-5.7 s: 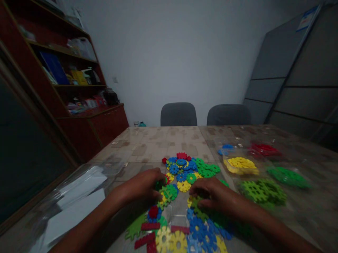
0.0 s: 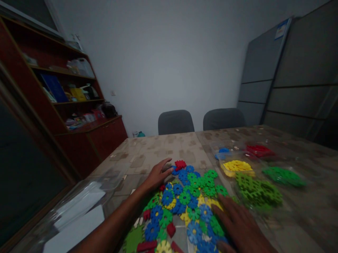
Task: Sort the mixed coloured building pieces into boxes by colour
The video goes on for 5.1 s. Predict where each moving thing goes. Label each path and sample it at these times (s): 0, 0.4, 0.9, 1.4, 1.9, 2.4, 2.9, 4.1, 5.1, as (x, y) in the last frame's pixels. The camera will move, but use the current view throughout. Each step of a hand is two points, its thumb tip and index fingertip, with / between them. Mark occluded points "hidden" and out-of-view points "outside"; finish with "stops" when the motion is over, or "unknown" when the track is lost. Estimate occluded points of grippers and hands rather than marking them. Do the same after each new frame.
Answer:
olive green square toothed piece: hidden (216, 200) (198, 199) (193, 189) stops
pile of mixed coloured pieces: (182, 205) (185, 205) (181, 213) (177, 208) (178, 209) (182, 212) stops
red square toothed piece: (181, 164) (186, 175) (182, 184) stops
stack of blue gear discs: hidden hidden hidden hidden hidden (196, 215) (194, 217) (212, 223) (206, 226)
left hand: (174, 169)/(173, 160) (186, 172)/(187, 171) (161, 202)/(166, 178) (159, 240)/(157, 206) (163, 216)/(169, 204) (164, 219)/(172, 210) (165, 219)/(173, 213) (164, 221)/(173, 218) (163, 219)/(173, 219)
right hand: (221, 240)/(211, 207) (214, 237)/(206, 208) outside/(202, 208) (195, 229)/(187, 201) (192, 235)/(185, 223) (196, 205)/(196, 210) (196, 211)/(195, 214) (221, 224)/(218, 221) (214, 221)/(212, 222)

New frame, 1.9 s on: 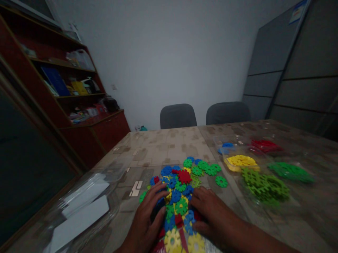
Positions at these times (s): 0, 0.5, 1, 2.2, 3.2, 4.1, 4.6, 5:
stack of blue gear discs: hidden (198, 207) (196, 209) (214, 215) (208, 218) (239, 139) (223, 146) (223, 146)
left hand: (164, 207)/(171, 196) (166, 210)/(173, 202) (167, 210)/(175, 204) (166, 212)/(175, 210) (165, 210)/(175, 211) (164, 215)/(176, 216) (165, 216)/(176, 216) (155, 195)/(162, 190)
right hand: (193, 225)/(187, 214) (198, 198)/(198, 202) (198, 203)/(196, 206) (223, 216)/(220, 213) (215, 214)/(214, 214) (238, 139)/(243, 140) (227, 141)/(226, 142) unknown

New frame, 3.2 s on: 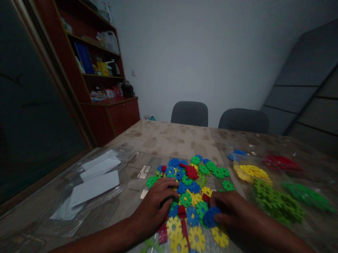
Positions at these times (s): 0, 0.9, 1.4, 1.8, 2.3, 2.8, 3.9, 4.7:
stack of blue gear discs: (212, 217) (259, 148) (241, 151) stops
stack of blue gear discs: hidden hidden hidden hidden hidden (207, 216) (207, 229) (201, 199)
left hand: (171, 198)/(180, 201) (169, 202)/(180, 206) (169, 203)/(180, 206) (164, 182)/(170, 179) (170, 200)/(180, 186) (169, 198)/(182, 187) (173, 198)/(181, 197) (172, 198)/(182, 189)
right hand: (219, 215)/(218, 215) (257, 148)/(261, 151) (245, 148)/(242, 148) unknown

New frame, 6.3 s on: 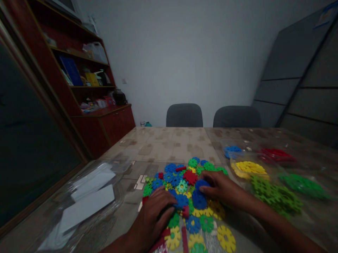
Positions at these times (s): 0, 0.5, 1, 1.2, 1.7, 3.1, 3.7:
stack of blue gear discs: (201, 192) (188, 203) (189, 193) (217, 158) (234, 150) stops
left hand: (174, 207)/(178, 208) (171, 204)/(171, 202) (169, 208)/(176, 204) (168, 207)/(177, 203) (167, 208)/(177, 206) (158, 186)/(164, 182) (158, 187)/(163, 183)
right hand: (201, 189)/(202, 190) (191, 207)/(183, 195) (190, 198)/(188, 196) (216, 161)/(215, 161) (243, 139)/(246, 142) outside/(161, 239) (182, 241)/(175, 227)

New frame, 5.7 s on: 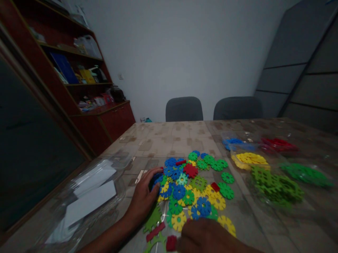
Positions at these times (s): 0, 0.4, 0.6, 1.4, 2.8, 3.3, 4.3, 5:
stack of blue gear discs: (203, 207) (190, 199) (185, 196) (195, 193) (200, 212) (213, 210) (187, 207) (235, 142)
blue gear disc: hidden (170, 193) (170, 193) (173, 200) (169, 197) (170, 196) (173, 209) hidden
left hand: (160, 181)/(164, 171) (165, 186)/(170, 178) (162, 186)/(169, 178) (176, 206)/(179, 194) (171, 197)/(174, 191) (170, 197)/(175, 192) (174, 216)/(176, 207) (168, 205)/(177, 199)
right hand: (183, 240)/(184, 242) (193, 202)/(190, 199) (187, 212)/(181, 196) (194, 194)/(198, 193) (205, 217)/(200, 211) (224, 216)/(213, 205) (185, 212)/(187, 209) (243, 133)/(243, 136)

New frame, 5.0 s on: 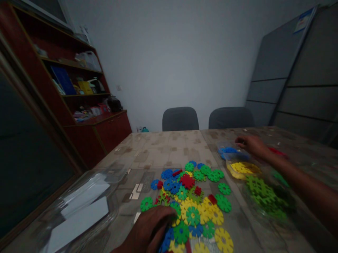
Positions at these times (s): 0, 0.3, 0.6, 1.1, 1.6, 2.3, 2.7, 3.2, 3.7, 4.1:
small red block: (212, 199) (212, 199) (211, 201) (205, 199) (198, 196) (274, 138) hidden hidden hidden hidden
small red cube: (198, 190) (198, 190) (198, 190) (197, 191) (197, 196) (272, 139) hidden hidden hidden hidden
left hand: (164, 223)/(174, 215) (163, 217)/(172, 210) (160, 209)/(168, 203) (160, 208)/(168, 203) (160, 207)/(168, 203) (161, 207)/(168, 202) (162, 206)/(168, 201) (161, 207)/(169, 202) (162, 208)/(170, 204) (170, 219)/(176, 202)
right hand: (236, 143)/(237, 145) (226, 158)/(223, 160) (214, 218)/(204, 206) (200, 200)/(195, 195) (200, 201)/(198, 200) (269, 141)/(270, 141) (275, 141)/(272, 143) outside/(193, 221) (198, 238)/(190, 225) (204, 236)/(206, 244)

